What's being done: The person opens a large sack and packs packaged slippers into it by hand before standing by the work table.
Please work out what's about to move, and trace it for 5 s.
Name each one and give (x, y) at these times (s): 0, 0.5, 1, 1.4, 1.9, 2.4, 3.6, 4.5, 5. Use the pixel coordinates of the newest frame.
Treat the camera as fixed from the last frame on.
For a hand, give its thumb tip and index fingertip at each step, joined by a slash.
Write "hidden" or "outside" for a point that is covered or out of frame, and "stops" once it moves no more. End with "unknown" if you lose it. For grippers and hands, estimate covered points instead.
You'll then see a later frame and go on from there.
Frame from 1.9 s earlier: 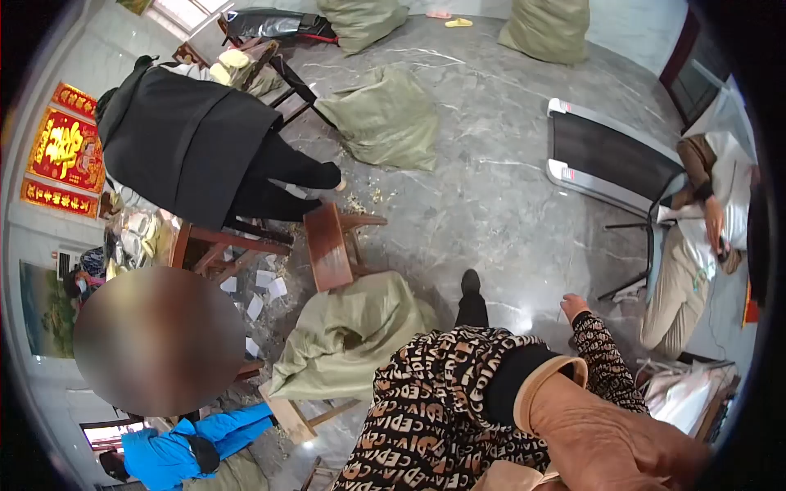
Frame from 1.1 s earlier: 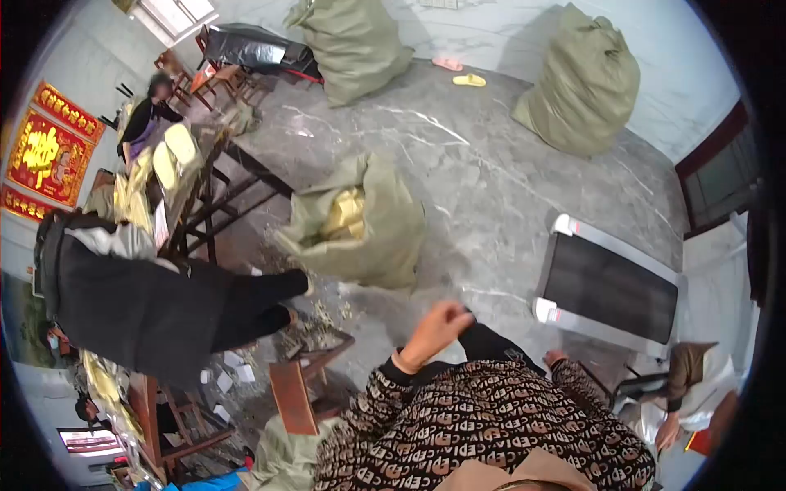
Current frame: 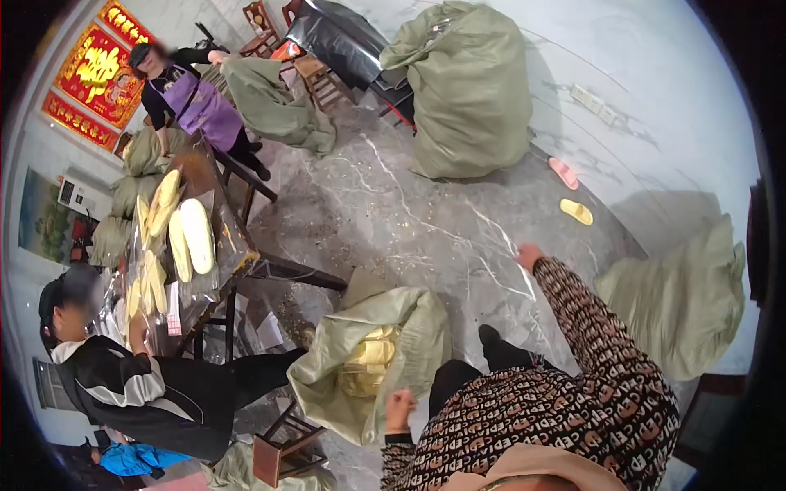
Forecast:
green woven sack with frayed rim: (278, 106) (278, 106) (311, 181) (316, 140) (260, 290) outside outside outside outside
left hand: (409, 390)/(411, 397) (390, 359)/(395, 364) (477, 342)/(485, 342) (494, 348)/(500, 346) (518, 475)/(503, 478) unknown
right hand: (512, 258)/(518, 254) (372, 177)/(381, 144) (261, 113)/(264, 118) (293, 99)/(281, 92) outside unknown

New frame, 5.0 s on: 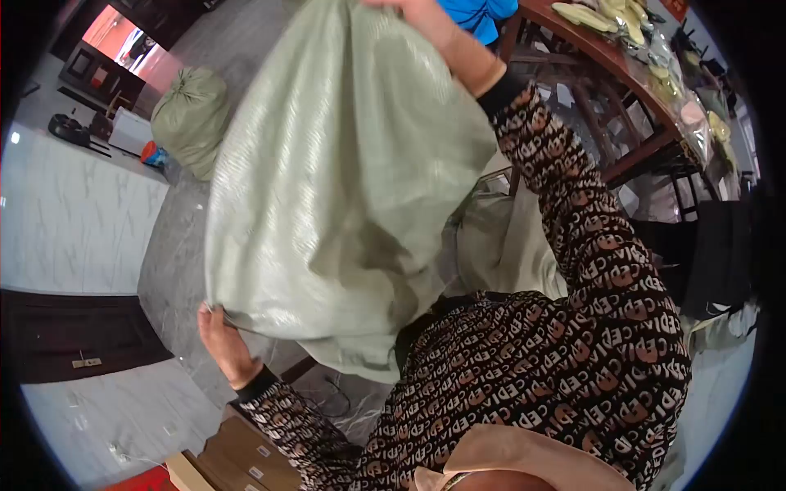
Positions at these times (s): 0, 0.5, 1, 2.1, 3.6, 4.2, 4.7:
green woven sack with frayed rim: (338, 184) (352, 233) (286, 306) (307, 153) (321, 47) (324, 20) outside
left hand: (217, 307)/(217, 296) (190, 181)/(194, 169) (225, 235)/(245, 231) (365, 248)/(376, 237) (261, 1)/(287, 0) outside (344, 15)/(354, 9)

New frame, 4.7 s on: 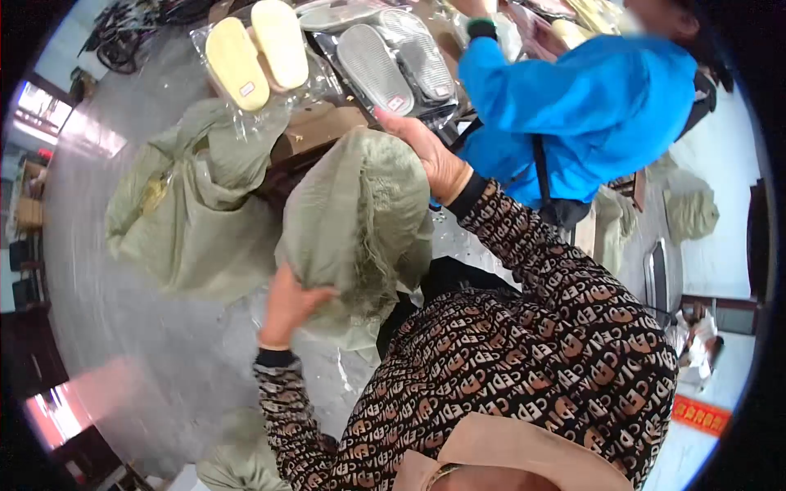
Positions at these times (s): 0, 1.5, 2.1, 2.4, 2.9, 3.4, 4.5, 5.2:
green woven sack with frayed rim: (356, 227) (281, 138) (281, 132) (299, 126) (322, 129) (315, 145) (423, 243) (400, 247)
left hand: (320, 285)/(301, 259) (199, 106)/(255, 104) (246, 89)/(281, 96) (270, 81)/(301, 88) (306, 80)/(332, 87) (263, 53)/(287, 54) (268, 156)/(266, 152) (318, 265)/(315, 260)
right hand: (373, 127)/(355, 139) (371, 94)/(399, 69) (402, 68)/(428, 75) outside (359, 158)/(393, 148) (424, 194)/(421, 188) (547, 257)/(538, 249) (499, 243)/(475, 220)

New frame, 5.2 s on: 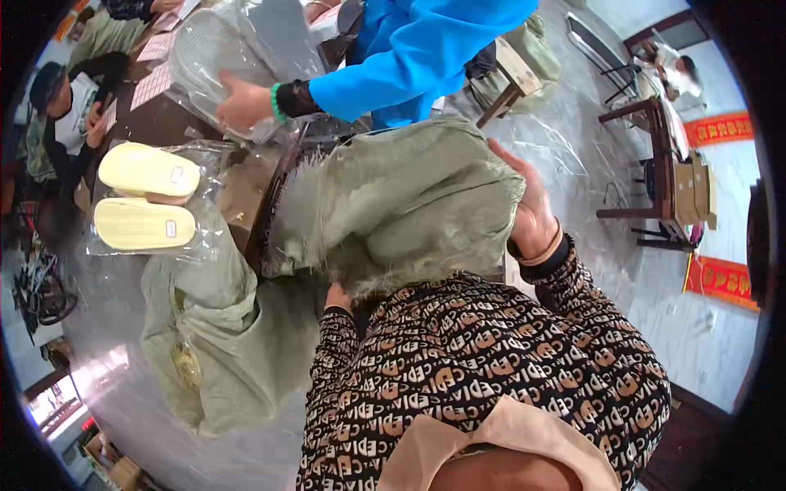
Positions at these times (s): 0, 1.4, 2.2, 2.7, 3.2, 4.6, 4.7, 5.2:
green woven sack with frayed rim: (399, 209) (297, 198) (306, 205) (328, 206) (360, 210) (435, 190) (436, 192) (441, 198)
left hand: (348, 283)/(341, 281) (177, 249)/(187, 236) (175, 192)/(190, 181) (169, 147)/(194, 126) (180, 162)/(194, 138) (218, 166)/(208, 149) (218, 172)/(210, 155) (272, 156)/(275, 152)
right hand: (489, 136)/(454, 135) (492, 71)/(471, 64) (512, 119)/(498, 106) (571, 183)/(559, 170) (583, 208)/(569, 194) (586, 222)/(573, 205) (587, 225)/(574, 208) (534, 232)/(528, 228)

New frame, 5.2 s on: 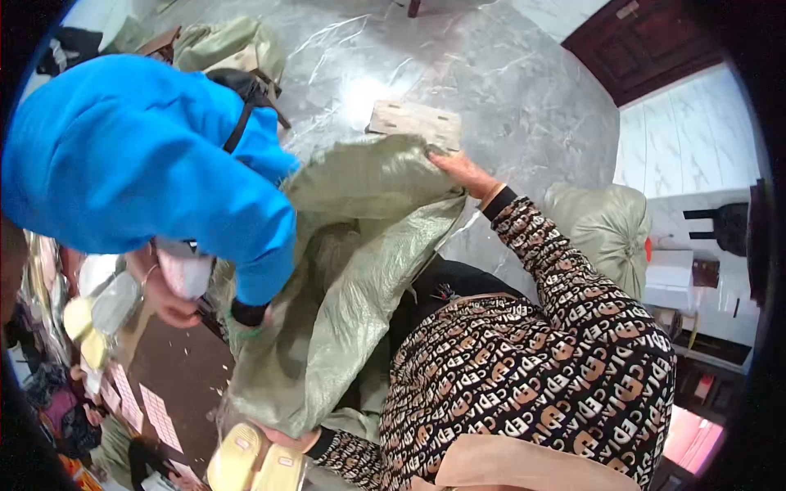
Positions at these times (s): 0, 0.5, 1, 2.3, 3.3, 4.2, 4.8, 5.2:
green woven sack with frayed rim: (344, 270) (370, 208) (393, 232) (392, 189) (371, 191) (344, 275) stops
bundle of bagged yellow and pink slippers: (258, 464) (258, 464) (258, 464) (258, 464) (258, 464) (258, 464) (250, 419) (280, 455)
left hand: (258, 414)/(252, 398) (305, 313)/(318, 299) unknown
right hand: (430, 155)/(421, 153) (454, 110)/(454, 111) (436, 123)/(444, 116) (438, 88)/(439, 86) (430, 202)/(422, 191) (255, 364)/(219, 351) (247, 447)/(247, 442) (302, 489)/(286, 488)

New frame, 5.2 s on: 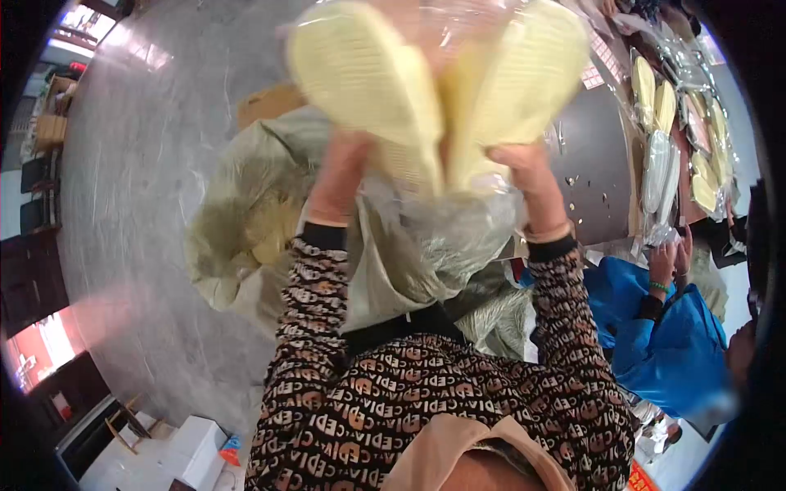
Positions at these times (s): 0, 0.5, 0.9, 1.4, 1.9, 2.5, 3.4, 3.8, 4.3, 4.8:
bundle of bagged yellow and pink slippers: (436, 92) (268, 209) (303, 286) (313, 313) (296, 284) (296, 258) hidden hidden hidden hidden
green woven sack full of slippers: (313, 227) (333, 231) (304, 281) (299, 299) (291, 247) (345, 200) (409, 171) (483, 191) stops
left hand: (356, 134)/(365, 119) (317, 283)/(307, 271) (274, 418)/(272, 403) (259, 423)/(250, 416) (281, 366)/(276, 357) (338, 261)/(334, 255) (348, 220)/(340, 214) (330, 210)/(323, 203) (476, 197)/(474, 181) (500, 199)/(499, 170)
right hand: (486, 151)/(480, 106) (301, 224)/(275, 157) (344, 306)/(309, 311) (357, 341)/(328, 316) (315, 296)/(286, 259) (423, 72)/(420, 57) (475, 179)/(529, 154) (492, 212)/(528, 190) (507, 214)/(523, 198) (508, 212)/(514, 201)

